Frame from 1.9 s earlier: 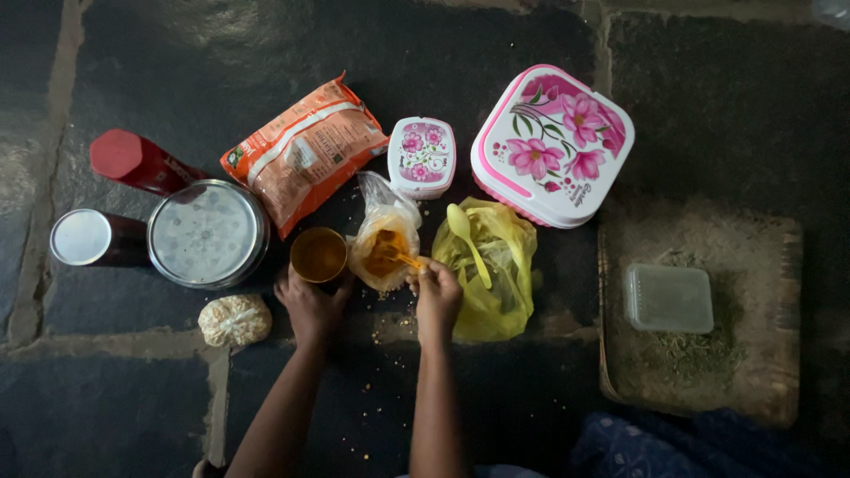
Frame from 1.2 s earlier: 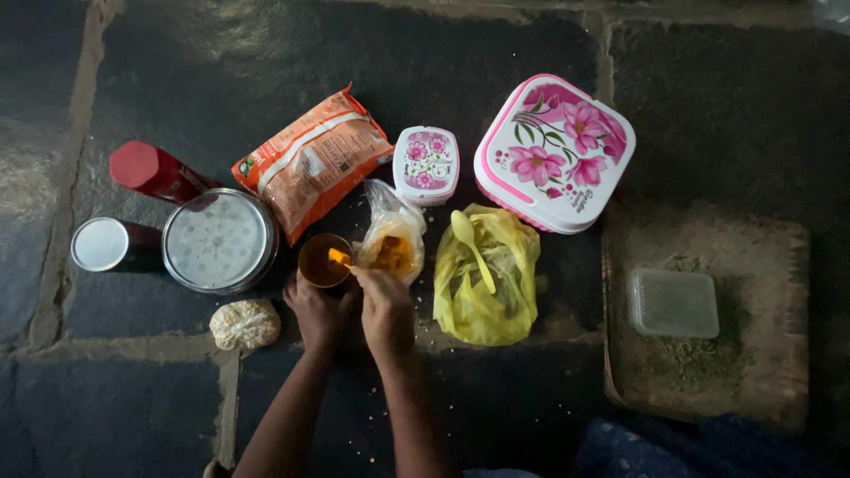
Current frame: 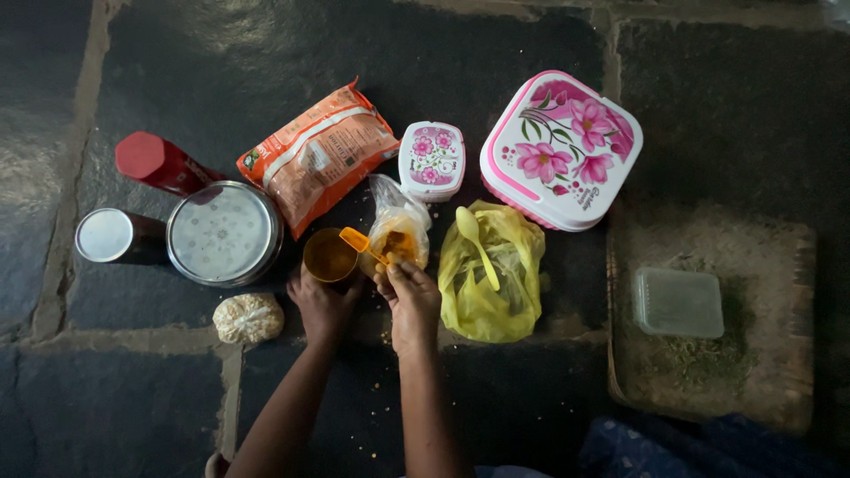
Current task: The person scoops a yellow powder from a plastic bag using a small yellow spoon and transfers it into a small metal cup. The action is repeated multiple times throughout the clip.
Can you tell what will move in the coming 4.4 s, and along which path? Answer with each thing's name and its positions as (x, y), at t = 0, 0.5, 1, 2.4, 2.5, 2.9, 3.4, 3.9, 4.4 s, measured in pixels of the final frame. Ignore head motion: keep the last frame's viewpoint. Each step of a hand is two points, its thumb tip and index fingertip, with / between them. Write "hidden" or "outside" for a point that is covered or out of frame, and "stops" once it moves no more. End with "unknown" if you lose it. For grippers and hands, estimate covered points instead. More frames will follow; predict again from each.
small orange-yellow plastic scoop spoon: (367, 248) (416, 253) (411, 255) (407, 252) (408, 251) (355, 254) (340, 261) (380, 243) (400, 259)
right hand: (393, 267)/(391, 259) (429, 266)/(431, 255) (427, 266)/(429, 261) (427, 265)/(427, 258) (430, 259)/(432, 252) (380, 262)/(377, 255) (357, 274)/(351, 263) (400, 264)/(397, 249) (412, 264)/(420, 255)

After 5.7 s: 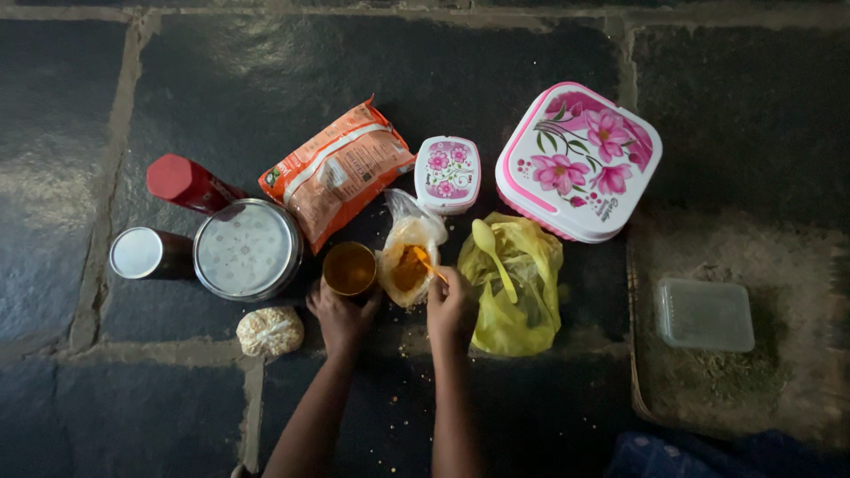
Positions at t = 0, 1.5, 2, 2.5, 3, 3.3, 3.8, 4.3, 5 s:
small orange-yellow plastic scoop spoon: (426, 262) (413, 262) (402, 262) (405, 264) (407, 263) (418, 256) (425, 266) (424, 268) (420, 274)
right hand: (434, 277)/(438, 270) (404, 291)/(409, 278) (408, 282)/(402, 270) (416, 289)/(412, 277) (418, 293)/(418, 278) (425, 280)/(422, 265) (428, 298)/(428, 276) (431, 282)/(434, 265) (431, 278)/(433, 272)

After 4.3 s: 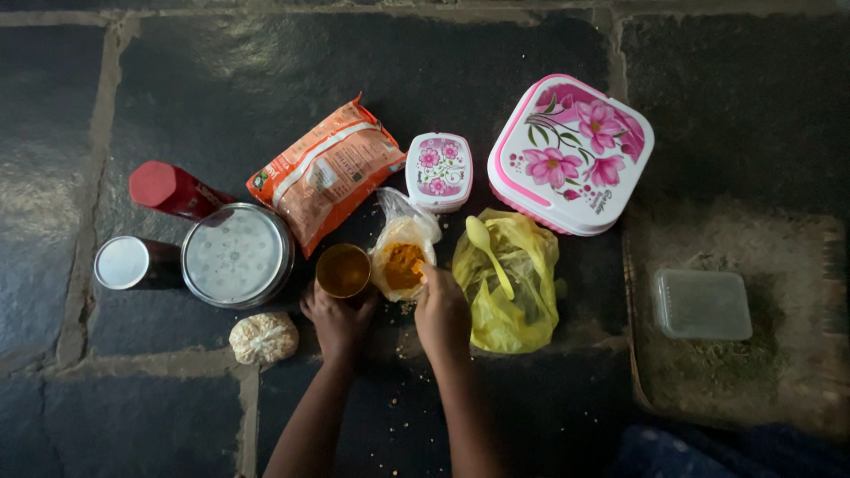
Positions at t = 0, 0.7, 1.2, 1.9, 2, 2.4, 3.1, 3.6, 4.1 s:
small orange-yellow plastic scoop spoon: (418, 270) (414, 274) (418, 266) (351, 279) (351, 280) (375, 269) (423, 268) (416, 273) (422, 266)
left hand: (375, 295)/(328, 271) (375, 300)/(324, 277) (373, 296)/(325, 272) (366, 298)/(326, 272) (358, 291)/(325, 272) (374, 302)/(323, 277) stops
right hand: (426, 283)/(428, 266) (426, 278)/(427, 272) (434, 270)/(432, 263) (368, 293)/(362, 281) (365, 300)/(358, 288) (392, 279)/(390, 272) (436, 274)/(435, 264) (431, 271)/(432, 266) (444, 269)/(444, 266)

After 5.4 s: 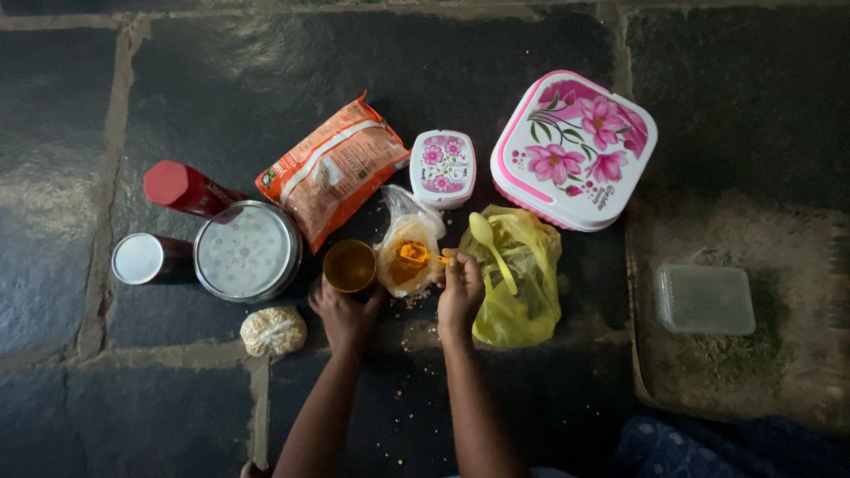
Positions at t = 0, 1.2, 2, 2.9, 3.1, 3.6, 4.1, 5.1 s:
small orange-yellow plastic scoop spoon: (426, 255) (360, 275) (408, 256) (420, 272) (422, 271) (426, 263) (369, 270) (428, 261)
left hand: (382, 290)/(334, 267) (365, 289)/(337, 268) (380, 293)/(340, 272) stops
right hand: (453, 259)/(450, 254) (368, 291)/(367, 281) (425, 264)/(422, 258) (437, 272)/(435, 269) (439, 272)/(435, 268) (451, 264)/(444, 262) (387, 277)/(382, 261) (450, 268)/(450, 256)

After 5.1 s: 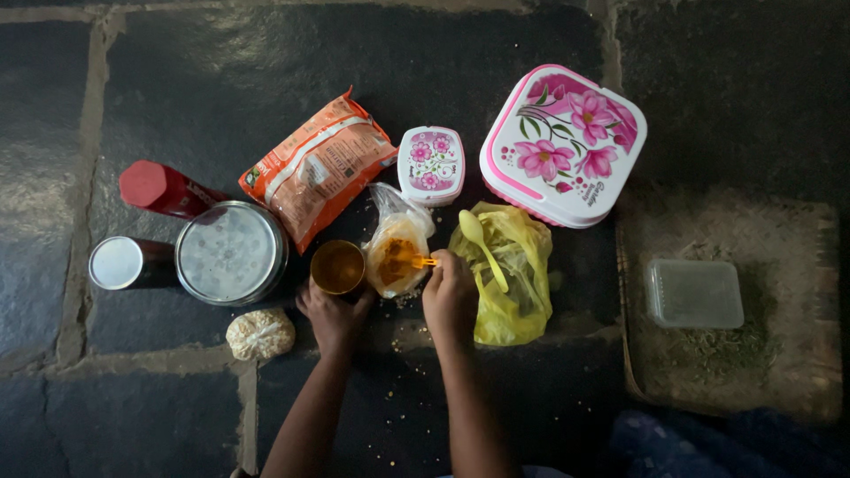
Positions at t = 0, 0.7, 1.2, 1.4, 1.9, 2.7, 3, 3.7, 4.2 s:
small orange-yellow plastic scoop spoon: (416, 260) (423, 265) (411, 269) (411, 266) (404, 254) (356, 269) (359, 259) (418, 259) (410, 262)
right hand: (439, 267)/(438, 254) (447, 264)/(443, 260) (427, 270)/(428, 266) (432, 266)/(429, 263) (434, 258)/(426, 253) (371, 280)/(365, 272) (385, 277)/(375, 266) (442, 263)/(443, 257) (425, 266)/(424, 260)

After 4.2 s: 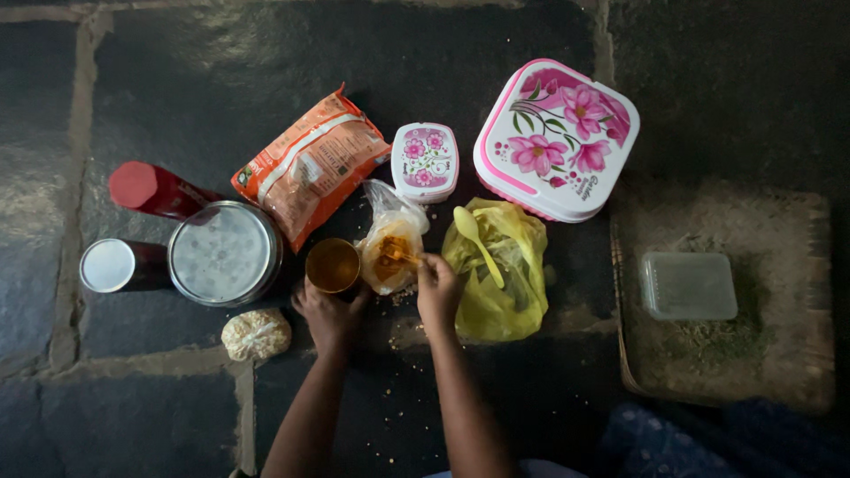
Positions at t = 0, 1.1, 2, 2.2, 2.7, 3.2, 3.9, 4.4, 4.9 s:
small orange-yellow plastic scoop spoon: (406, 258) (413, 252) (349, 264) (349, 257) (410, 253) (412, 251) (412, 252) (393, 247) (347, 264)
right hand: (421, 261)/(420, 255) (437, 256)/(434, 254) (370, 278)/(360, 266) (373, 272)/(368, 261) (422, 258)/(422, 250) (426, 259)/(425, 252) (435, 259)/(432, 256) (421, 252)/(415, 248) (373, 279)/(364, 267)

